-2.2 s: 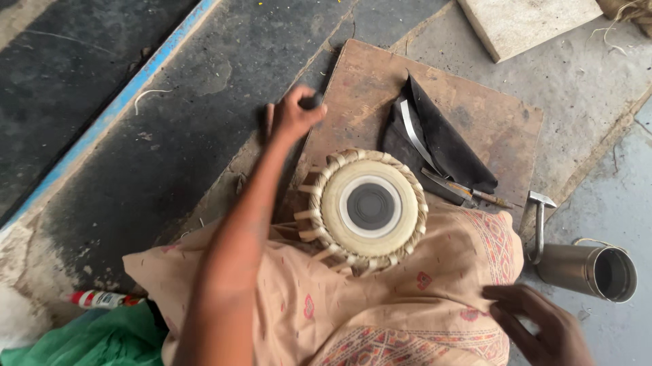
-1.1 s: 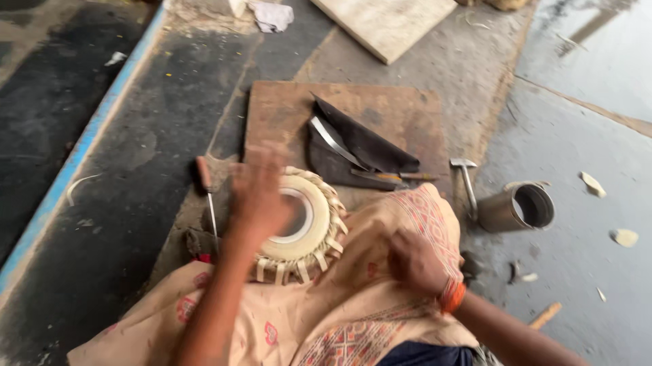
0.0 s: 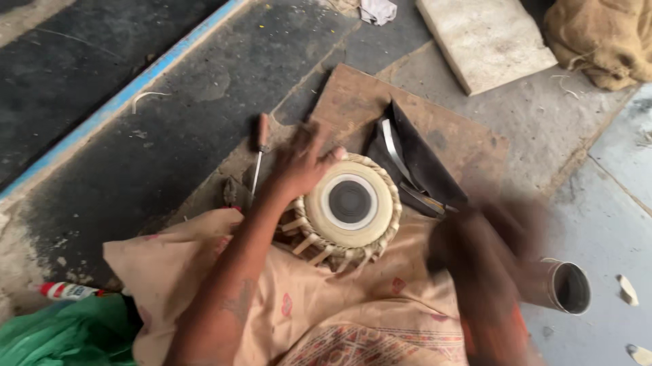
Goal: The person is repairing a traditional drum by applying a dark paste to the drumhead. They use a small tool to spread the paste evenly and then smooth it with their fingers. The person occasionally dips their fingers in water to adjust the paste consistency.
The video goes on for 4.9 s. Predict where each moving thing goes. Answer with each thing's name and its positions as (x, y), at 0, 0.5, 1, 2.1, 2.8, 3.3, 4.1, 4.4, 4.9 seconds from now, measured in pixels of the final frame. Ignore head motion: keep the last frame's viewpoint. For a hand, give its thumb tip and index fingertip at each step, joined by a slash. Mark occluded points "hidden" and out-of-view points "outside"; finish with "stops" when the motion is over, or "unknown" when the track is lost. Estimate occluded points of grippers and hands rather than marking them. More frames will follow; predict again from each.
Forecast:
small tabla drum with laced rim: (347, 206) (351, 204) (348, 206) (346, 205) (336, 213) (347, 214) (337, 214) (339, 214) (345, 213)
dark polishing stone: (438, 263) (347, 279) (291, 289) hidden hidden (358, 160) hidden hidden hidden
left hand: (340, 155)/(328, 127) (340, 166)/(349, 161) (337, 168)/(347, 164) (324, 164)/(338, 161) (324, 163)/(329, 160) (337, 162)/(337, 158) (318, 165)/(322, 155) (319, 164)/(322, 159) (330, 161)/(328, 161)
right hand: (451, 210)/(448, 200) (329, 207)/(330, 196) (314, 246)/(311, 231) (305, 210)/(303, 187) (310, 210)/(307, 183) (333, 186)/(336, 158) (312, 196)/(311, 161) stops

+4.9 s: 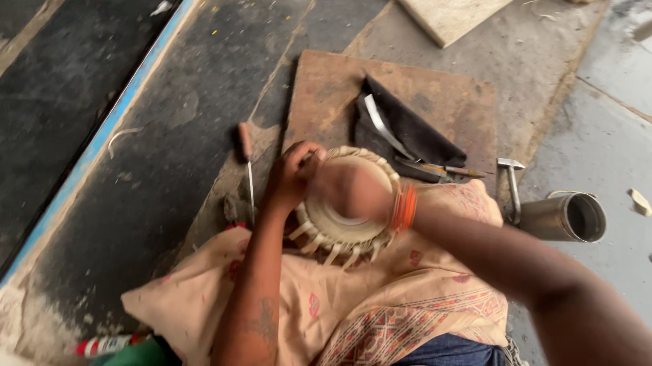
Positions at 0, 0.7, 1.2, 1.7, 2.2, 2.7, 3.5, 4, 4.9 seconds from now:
dark polishing stone: hidden hidden (305, 172) (312, 171) (319, 171) hidden hidden hidden hidden
round black stone: hidden hidden hidden (486, 326) (496, 322) (503, 290) (349, 109) (267, 197) (259, 194)
round black stone: hidden hidden (494, 290) (494, 290) (494, 290) (454, 233) (365, 106) (326, 131) (261, 172)
left hand: (319, 155)/(318, 154) (329, 193)/(319, 155) (318, 167)/(318, 170) (335, 186)/(332, 185) (336, 172)/(331, 171) (355, 179)/(351, 181) (414, 210)/(408, 209) (409, 225)/(405, 222) (362, 181)/(354, 186)
right hand: (310, 201)/(298, 161) (323, 170)/(318, 121) (487, 284)/(491, 267) (464, 348)/(490, 334) (476, 317)/(500, 309) (491, 283)/(518, 287) (358, 136)/(355, 113) (289, 195)/(265, 197) (485, 257)/(498, 235)

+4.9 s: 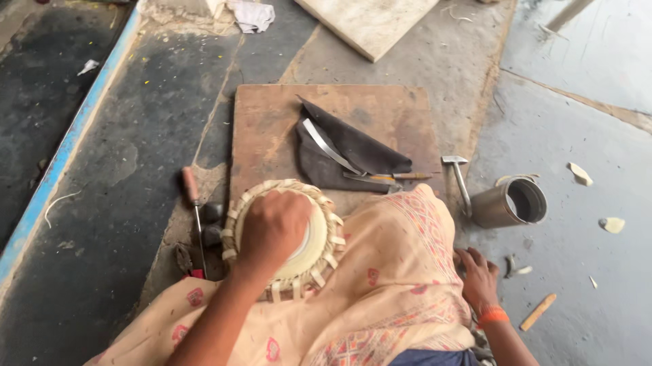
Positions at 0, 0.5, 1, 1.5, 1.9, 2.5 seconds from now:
round black stone: (459, 262) (441, 183) (214, 192) stops
left hand: (310, 206)/(303, 211) (337, 208)/(330, 207) (366, 237)/(358, 228) (318, 208)/(315, 209) (307, 192)/(299, 198) (284, 168)/(285, 167)
right hand: (454, 253)/(461, 229) (439, 178)/(434, 170) (242, 198)/(222, 191) (382, 177)/(370, 160) (445, 262)/(446, 245) (431, 263)/(443, 232)

